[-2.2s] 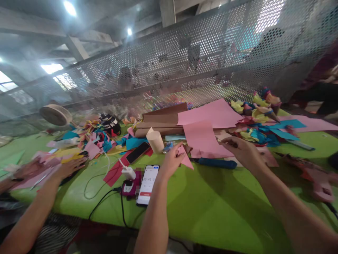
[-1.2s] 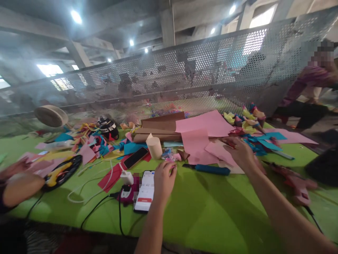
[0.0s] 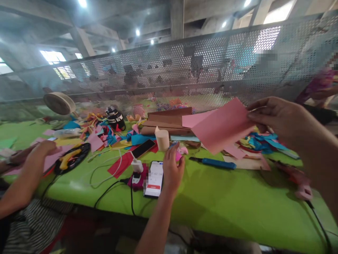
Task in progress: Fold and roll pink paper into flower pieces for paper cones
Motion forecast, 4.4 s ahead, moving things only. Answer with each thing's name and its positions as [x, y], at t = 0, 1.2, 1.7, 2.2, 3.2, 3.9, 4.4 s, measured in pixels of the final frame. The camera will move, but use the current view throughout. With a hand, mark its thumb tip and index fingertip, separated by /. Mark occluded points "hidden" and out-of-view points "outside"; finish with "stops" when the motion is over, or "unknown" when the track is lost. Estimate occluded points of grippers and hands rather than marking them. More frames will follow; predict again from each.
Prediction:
pink paper sheet: [222, 126] [223, 204] [222, 191] [219, 186] [216, 187] [217, 189] [213, 186]
left hand: [181, 156]/[179, 144] [229, 243]/[232, 215] [212, 198]/[214, 206] [208, 191]/[210, 197] [208, 190]/[209, 195] [205, 193]/[208, 185] [214, 201]/[225, 198]
right hand: [244, 116]/[249, 110] [267, 246]/[246, 211] [267, 216]/[254, 199] [269, 212]/[257, 202] [269, 220]/[253, 205] stops

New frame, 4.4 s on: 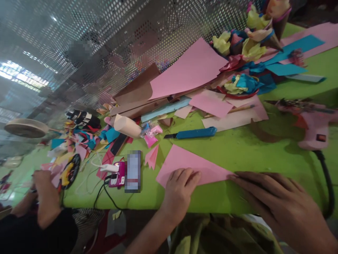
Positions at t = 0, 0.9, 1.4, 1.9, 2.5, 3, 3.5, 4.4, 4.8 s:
pink paper sheet: [187, 167] [189, 167] [189, 167] [188, 169] [192, 173] [197, 178] [194, 182] [201, 183] [204, 180]
left hand: [190, 181]/[202, 174] [209, 202]/[208, 182] [193, 208]/[194, 184] [180, 213]/[179, 189] [179, 210]/[180, 189] [189, 214]/[186, 187] [196, 227]/[191, 192] [182, 171]/[199, 164] [208, 231]/[207, 195]
right hand: [248, 190]/[231, 178] [218, 204]/[205, 185] [239, 202]/[223, 181] [236, 204]/[221, 182] [241, 214]/[225, 196] [239, 217]/[220, 214] [225, 229]/[203, 225] [221, 208]/[211, 185] [228, 225]/[213, 200]

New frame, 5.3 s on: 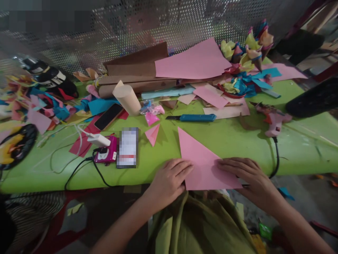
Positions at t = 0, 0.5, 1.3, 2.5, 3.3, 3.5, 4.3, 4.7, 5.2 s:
pink paper sheet: [203, 166] [197, 154] [199, 151] [195, 154] [197, 152] [197, 153] [197, 154] [198, 151] [195, 150]
blue utility knife: [195, 118] [195, 118] [195, 118] [195, 118] [190, 119] [202, 118] [267, 174] [264, 175] [264, 177]
left hand: [182, 180]/[196, 168] [189, 168]/[191, 169] [191, 169]/[203, 159] [185, 180]/[189, 166] [201, 168]/[197, 143] [199, 167]/[196, 140] [193, 173]/[197, 173] [192, 157]/[192, 160] [202, 168]/[217, 159]
right hand: [229, 177]/[217, 167] [227, 164]/[222, 163] [223, 159]/[221, 147] [222, 177]/[213, 165] [203, 122]/[193, 114] [213, 123]/[204, 114] [279, 183]/[265, 168] [275, 183]/[258, 168] [274, 184]/[258, 167]

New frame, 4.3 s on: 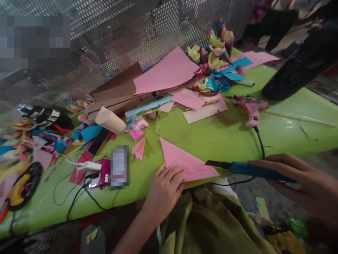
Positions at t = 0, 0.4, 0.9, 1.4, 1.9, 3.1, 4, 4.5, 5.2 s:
pink paper sheet: [183, 162] [183, 159] [181, 158] [182, 159] [182, 158] [186, 154] [188, 157] [188, 156] [175, 149]
blue utility knife: [254, 170] [253, 172] [253, 173] [248, 178] [238, 185] [227, 184] [207, 188] [213, 182] [178, 116]
left hand: [182, 183]/[186, 182] [179, 166]/[179, 169] [191, 175]/[204, 163] [206, 187]/[207, 162] [208, 189]/[207, 162] [202, 181]/[200, 155] [182, 168]/[189, 153] [181, 166]/[187, 151] [171, 144]/[170, 146]
right hand: [268, 178]/[250, 164] [266, 178]/[246, 165] [266, 179]/[245, 165] [259, 185]/[240, 169] [249, 191]/[231, 176] [235, 188]/[219, 175] [218, 192]/[204, 178] [222, 185]/[206, 171] [180, 111]/[178, 112]

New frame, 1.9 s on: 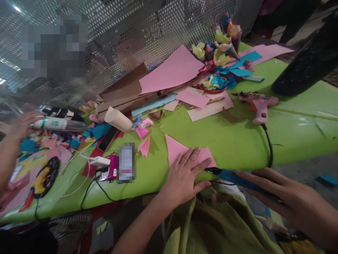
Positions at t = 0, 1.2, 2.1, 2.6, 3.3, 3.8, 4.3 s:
pink paper sheet: [186, 155] [190, 151] [192, 154] [191, 153] [179, 146] [166, 135] [167, 134]
blue utility knife: [243, 182] [231, 180] [210, 183] [216, 177] [182, 113] [180, 108] [180, 108]
black water bottle: [305, 64] [305, 64] [305, 64] [305, 64] [305, 64] [305, 64] [322, 45]
pink paper strip: hidden hidden hidden hidden [185, 128] [197, 108] [197, 108]
left hand: [212, 185]/[211, 159] [205, 178]/[204, 152] [186, 164]/[193, 150] [185, 162]/[191, 148] [175, 141]/[174, 143] [159, 132]/[160, 133] [161, 131]/[162, 134]
right hand: [254, 190]/[236, 174] [239, 186]/[223, 172] [222, 189]/[208, 174] [225, 181]/[209, 167] [184, 108]/[182, 110] [209, 90]/[208, 81] [293, 65]/[328, 42]

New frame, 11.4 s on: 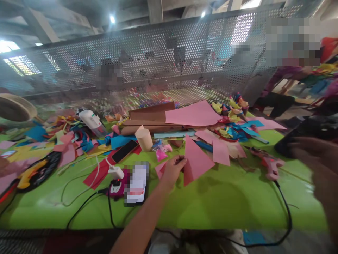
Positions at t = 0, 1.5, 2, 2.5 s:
pink paper sheet: [196, 160] [204, 187] [206, 195] [203, 191]
black water bottle: [306, 135] [291, 148] stops
left hand: [189, 159]/[188, 160] [195, 191]/[183, 169] [192, 207]/[205, 197] [199, 219]/[199, 202]
right hand: [287, 147]/[289, 139] [220, 192]/[213, 183] [228, 207]/[218, 204] [223, 195]/[223, 200]

